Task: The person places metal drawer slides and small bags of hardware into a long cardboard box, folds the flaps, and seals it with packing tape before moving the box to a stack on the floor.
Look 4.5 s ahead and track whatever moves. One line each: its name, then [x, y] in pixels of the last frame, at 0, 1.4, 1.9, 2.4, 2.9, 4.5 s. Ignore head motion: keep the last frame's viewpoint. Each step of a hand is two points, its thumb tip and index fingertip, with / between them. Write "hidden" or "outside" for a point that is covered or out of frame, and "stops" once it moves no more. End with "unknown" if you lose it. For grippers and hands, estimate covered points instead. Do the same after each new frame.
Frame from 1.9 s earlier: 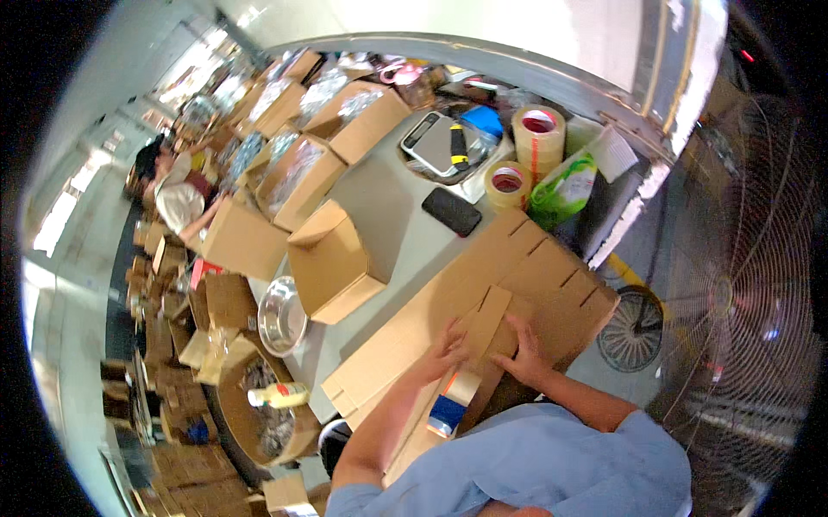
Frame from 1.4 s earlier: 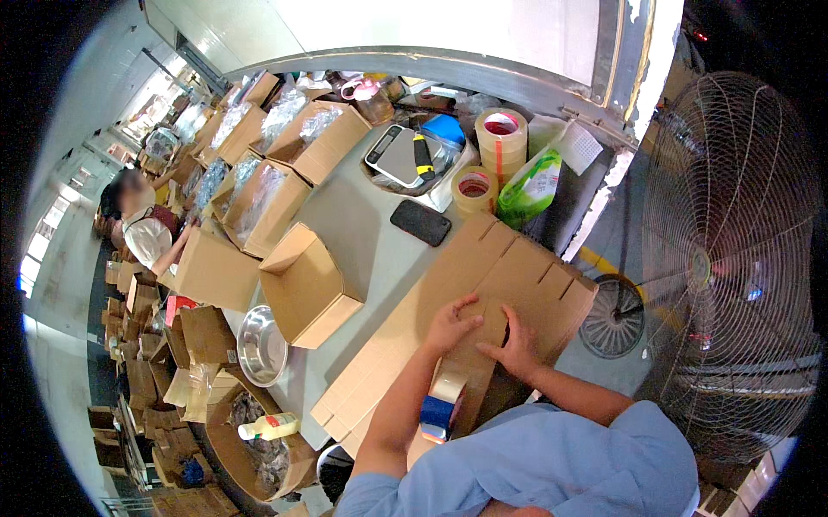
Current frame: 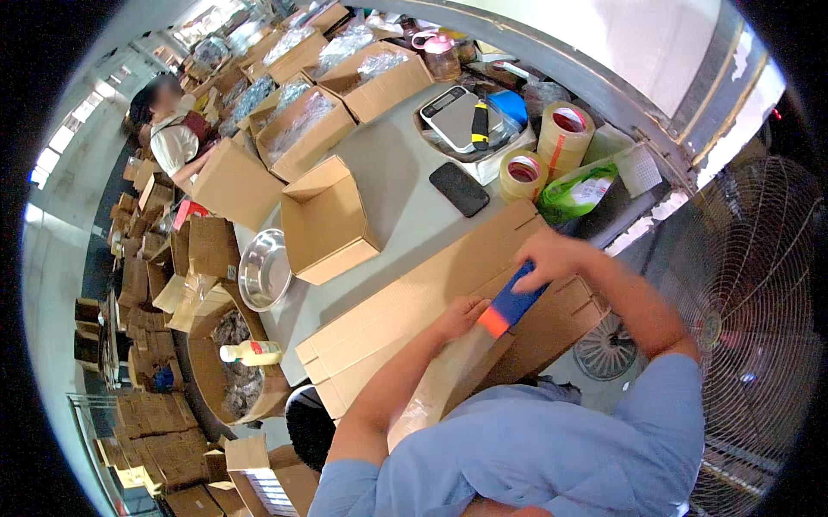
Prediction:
long narrow cardboard box: [453, 368] [409, 414] [422, 453] [528, 489] outside outside
orange and blue tape dispenser: [514, 299] [531, 295] stops
left hand: [487, 304]/[489, 311] [339, 466]/[334, 464] [321, 447]/[324, 436] [447, 459]/[455, 439] outside [553, 486]/[558, 472]
right hand: [521, 292]/[521, 271] [480, 330]/[495, 309] [539, 381]/[535, 377] [591, 507]/[588, 498] outside [529, 482]/[528, 475]

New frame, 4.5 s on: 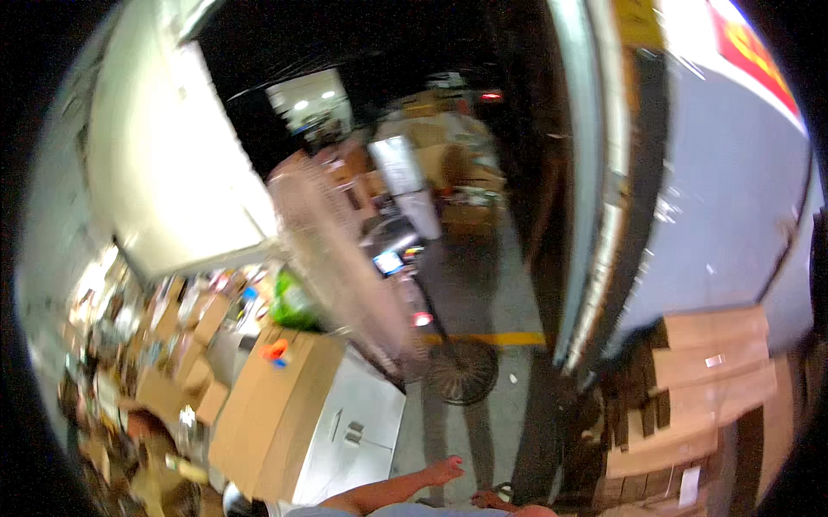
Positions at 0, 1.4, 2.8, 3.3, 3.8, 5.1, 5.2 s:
bunch of black rods: hidden hidden [159, 425] [246, 425] [249, 425] [248, 413] [248, 413]
white metal drawer slides: hidden hidden hidden hidden outside [240, 423] [239, 424]
left hand: [467, 476]/[466, 465] [281, 506]/[274, 496] [168, 440]/[170, 442] outside outside [250, 458]/[242, 449] [250, 461]/[240, 454]
right hand: [477, 499]/[479, 497] [295, 423]/[291, 419] [221, 424]/[206, 420] [262, 424]/[254, 418] [264, 427]/[257, 415] [291, 372]/[282, 363] [296, 366]/[288, 359]

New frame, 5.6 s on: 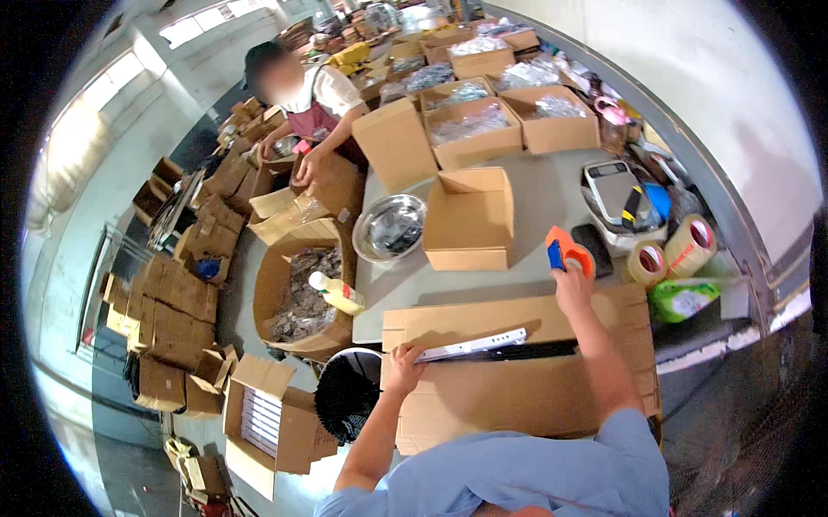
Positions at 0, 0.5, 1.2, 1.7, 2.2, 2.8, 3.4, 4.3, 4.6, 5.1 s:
orange and blue tape dispenser: [569, 255] [553, 256] stops
bunch of black rods: [505, 353] [505, 353] [505, 353] [505, 353] [505, 353] [505, 353] [505, 353] [475, 353] [467, 354] [460, 353]
clear bag of black casters: hidden [390, 233] [416, 229] [420, 241] [556, 302] [560, 342] [577, 367] stops
clear bag of black casters: hidden hidden hidden [399, 208] [401, 220] [391, 228] [512, 402] [552, 361] stops
small clear bag of metal hinges: hidden hidden hidden hidden hidden [401, 213] [532, 383] [614, 358] [617, 353] [515, 396]
left hand: [424, 364]/[423, 348] [420, 295]/[411, 277] [411, 240]/[401, 224] [425, 269]/[419, 252] [412, 243]/[407, 218] [397, 228]/[389, 219] [515, 399]/[526, 388] [550, 382]/[557, 333] [555, 367]/[538, 319] [502, 367]/[499, 327]
right hand: [561, 279]/[554, 274] [565, 299]/[566, 288] [568, 312]/[574, 302] [515, 297]/[522, 281] [591, 313]/[581, 304] [584, 355]/[585, 348] [531, 408]/[535, 382] [624, 343]/[617, 341] [629, 338]/[627, 332] [509, 403]/[515, 391]

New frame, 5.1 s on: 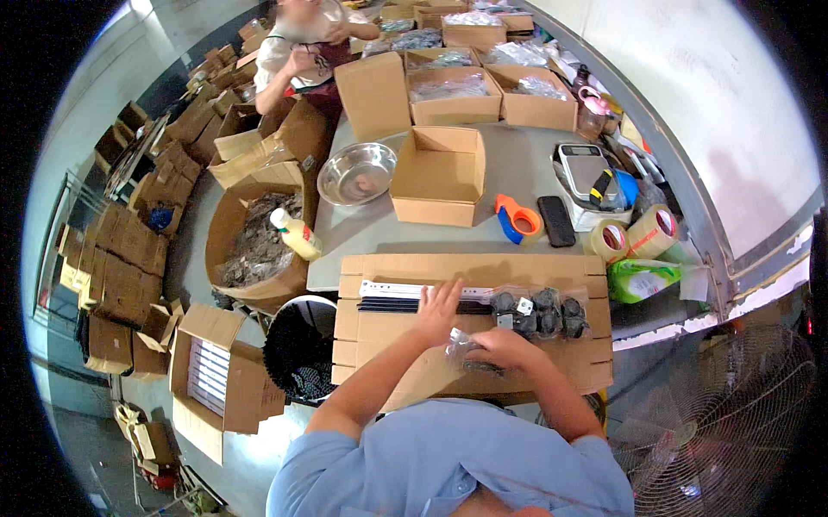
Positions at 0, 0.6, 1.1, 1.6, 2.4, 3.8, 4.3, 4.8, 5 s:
clear bag of black casters: [558, 315] [558, 315] [558, 315] [543, 294] [552, 302] [544, 315] stops
small clear bag of metal hinges: [474, 352] [473, 358] [473, 330] [465, 360] [465, 360] [465, 360] [472, 359] [503, 361] [497, 350]
bunch of black curved handles: hidden [349, 181] [349, 181] [353, 173] [360, 176] [557, 304] [573, 296] stops
stainless steel bowl: [357, 173] [357, 173] [357, 173] [357, 173] [357, 173] [357, 173] [357, 173] [360, 203] [376, 207]
clear bags of silver screws and fittings: hidden hidden hidden hidden hidden [368, 197] [368, 197] [374, 203] [389, 203]
left hand: [458, 323]/[458, 282] [439, 387]/[466, 348] [443, 345]/[466, 324] [382, 188]/[373, 191] [364, 187]/[357, 169] [528, 319]/[540, 298] [434, 390]/[465, 352] [485, 376]/[497, 359] [470, 375]/[489, 352]
right hand: [467, 358]/[472, 347] [472, 324]/[474, 299] [485, 268]/[499, 247] [509, 303]/[520, 283] [532, 310]/[545, 297] [558, 334]/[568, 311] [443, 261]/[447, 251] [400, 221]/[395, 218] [431, 233]/[428, 223]

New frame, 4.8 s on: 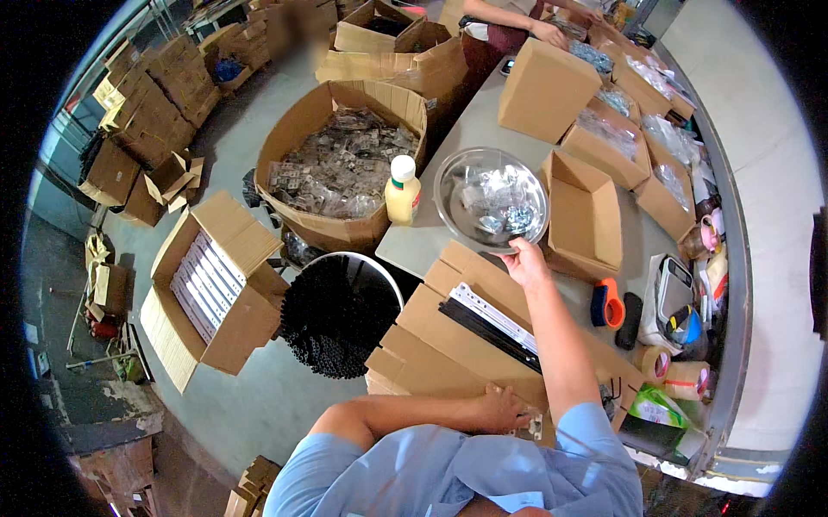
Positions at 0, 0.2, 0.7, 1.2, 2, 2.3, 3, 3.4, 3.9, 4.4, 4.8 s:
slotted fold-up cardboard box: [498, 355] [498, 355] [498, 355] [498, 355] [498, 355] [507, 366] [505, 370] [507, 375] [513, 376] [521, 377] [509, 381]
stainless steel bowl: [490, 199] [520, 227] [513, 332] [558, 375] [486, 212] stops
clear bags of silver screws and fittings: [501, 207] [528, 226] [507, 346] [474, 370] [479, 371] [482, 364] [483, 362] [485, 365] [489, 368] [485, 369] [518, 372]
left hand: [505, 428]/[522, 417] [500, 426]/[524, 412] [506, 425]/[518, 415] [502, 442]/[515, 421] [491, 403]/[516, 391] [511, 395]/[529, 392] [499, 399]/[524, 386] [476, 422]/[503, 415] [477, 436]/[515, 430] [461, 429]/[506, 426] [513, 387]/[549, 341]
right hand: [512, 239]/[507, 231] [544, 279]/[545, 266] [554, 366]/[563, 348] [604, 394]/[612, 368] [517, 247]/[513, 249] [570, 329]/[578, 319] [567, 339]/[578, 323] [576, 351]/[587, 333] [577, 362]/[590, 343] [569, 401]/[592, 365] [557, 420]/[591, 368]

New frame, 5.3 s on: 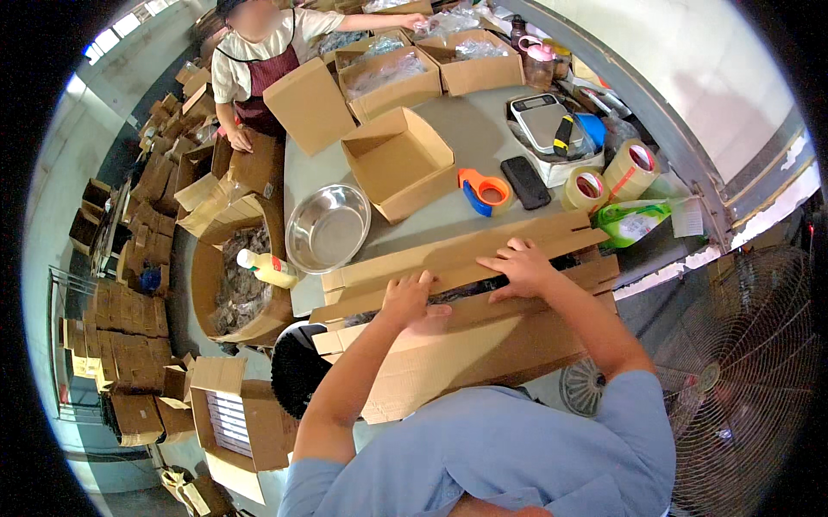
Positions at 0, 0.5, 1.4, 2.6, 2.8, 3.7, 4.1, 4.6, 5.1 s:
orange and blue tape dispenser: [483, 193] [483, 193] [489, 178] [573, 357] [557, 387] [401, 326] [434, 375] [433, 252] [433, 252]
slotted fold-up cardboard box: [463, 300] [472, 307] [457, 313] [474, 307] [462, 311] [397, 333] [401, 332] [406, 333] [396, 356]
left hand: [447, 311]/[435, 278] [458, 346]/[459, 291] [528, 326]/[535, 291] [563, 302]/[560, 267] [560, 302]/[562, 263] [403, 347]/[406, 319] [412, 347]/[403, 303] [425, 324]/[417, 293] [370, 315]/[344, 334]
right hand: [494, 306]/[483, 260] [501, 319]/[495, 269] [498, 202]/[494, 175] [572, 349]/[570, 334] [558, 380]/[557, 361] [395, 321]/[404, 307] [435, 359]/[440, 348] [438, 293]/[442, 270] [345, 321]/[335, 320]

